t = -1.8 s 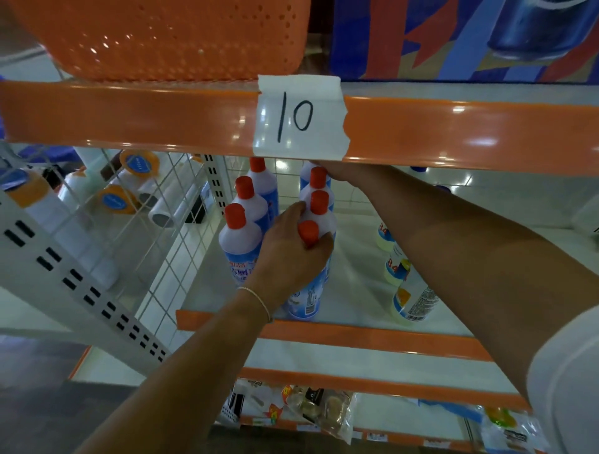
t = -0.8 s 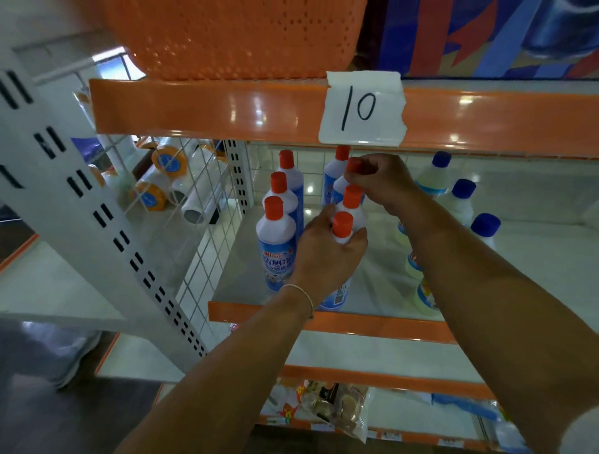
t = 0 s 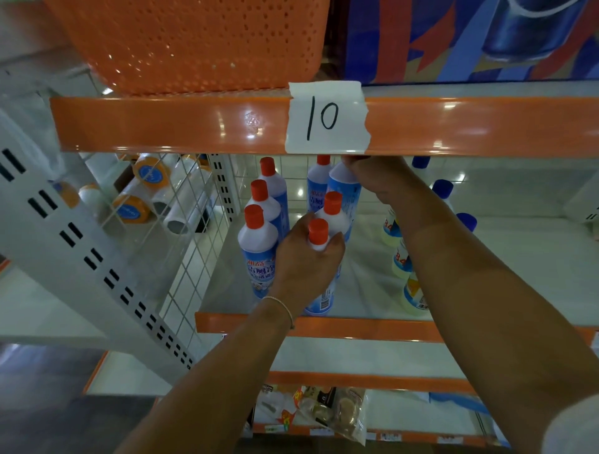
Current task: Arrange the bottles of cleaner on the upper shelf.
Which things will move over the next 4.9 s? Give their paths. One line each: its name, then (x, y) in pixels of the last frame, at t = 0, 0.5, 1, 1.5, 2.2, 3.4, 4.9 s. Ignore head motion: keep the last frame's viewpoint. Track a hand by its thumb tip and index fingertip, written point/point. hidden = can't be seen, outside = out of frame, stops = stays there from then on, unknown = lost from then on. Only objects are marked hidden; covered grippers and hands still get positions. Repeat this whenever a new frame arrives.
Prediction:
red-capped cleaner bottle with blue label: (344, 189) (330, 191) (332, 188) (326, 188) (320, 194) stops
left hand: (341, 232)/(331, 218) (337, 232)/(328, 225) (337, 232)/(328, 230) (337, 231)/(326, 229) (337, 232)/(328, 232) (335, 281)/(310, 246) (326, 299)/(313, 286)
right hand: (343, 150)/(344, 148) (321, 177)/(336, 169) (323, 175)/(341, 179) (315, 178)/(327, 180) (321, 173)/(332, 172) (330, 203)/(328, 198) (322, 298)/(331, 275)

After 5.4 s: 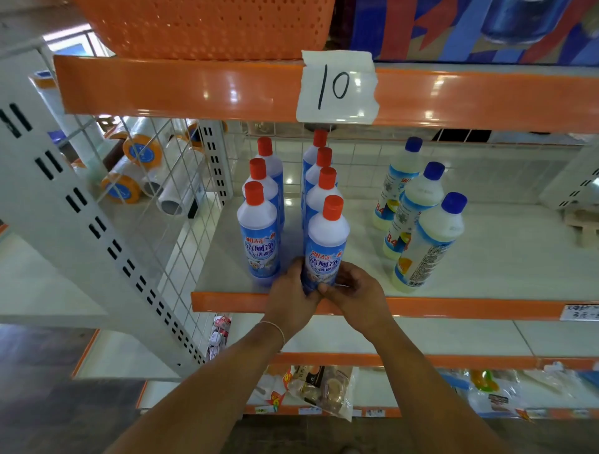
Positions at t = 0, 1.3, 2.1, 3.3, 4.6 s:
blue-capped 84 disinfectant bottle: (429, 244) (429, 244) (465, 247) (415, 247) (413, 247)
blue-capped 84 disinfectant bottle: (413, 211) (413, 211) (413, 211) (413, 211) (397, 213)
left hand: (327, 286)/(313, 260) (349, 300)/(350, 294) (398, 279)/(407, 261) (377, 292)/(360, 267) (388, 286)/(369, 266)
right hand: (320, 286)/(328, 262) (359, 292)/(358, 280) (405, 286)/(422, 264) (375, 289)/(384, 263) (383, 265)/(383, 240)

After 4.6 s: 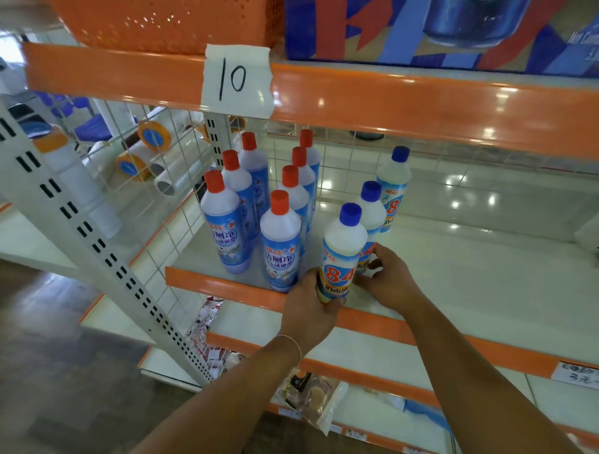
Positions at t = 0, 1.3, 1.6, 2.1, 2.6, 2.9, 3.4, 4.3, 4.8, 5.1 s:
blue-capped 84 disinfectant bottle: (368, 223) (351, 203) stops
blue-capped 84 disinfectant bottle: (390, 189) (390, 189) (390, 189) (390, 189) (374, 193) (361, 184) (366, 181) (357, 173) stops
right hand: (350, 275)/(356, 250) (345, 266)/(347, 245) (346, 266)/(346, 246) (381, 240)/(400, 222) (352, 234)/(361, 219) (345, 236)/(356, 222) (343, 235)/(355, 223) (344, 230)/(351, 225) (343, 230)/(351, 224) (358, 243)/(369, 225)

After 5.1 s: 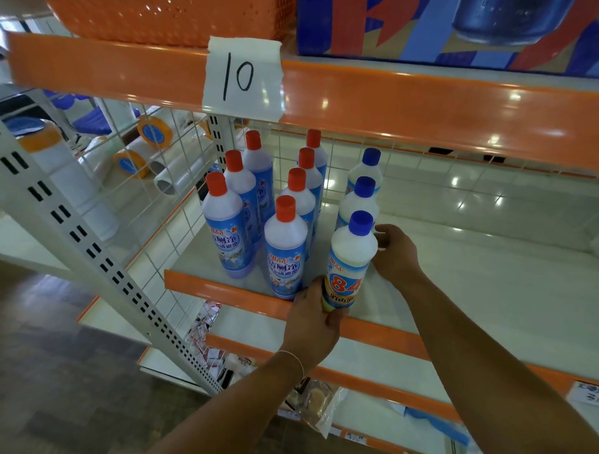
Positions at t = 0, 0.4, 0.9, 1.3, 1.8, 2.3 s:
left hand: (345, 307)/(329, 277) (343, 308)/(329, 277) (340, 309)/(330, 277) (321, 311)/(317, 300) (304, 290)/(285, 273) (299, 293)/(283, 280)
right hand: (365, 248)/(376, 230) (363, 292)/(362, 274) (353, 304)/(354, 285) (339, 304)/(350, 282) (334, 306)/(348, 283) (332, 305)/(348, 280)

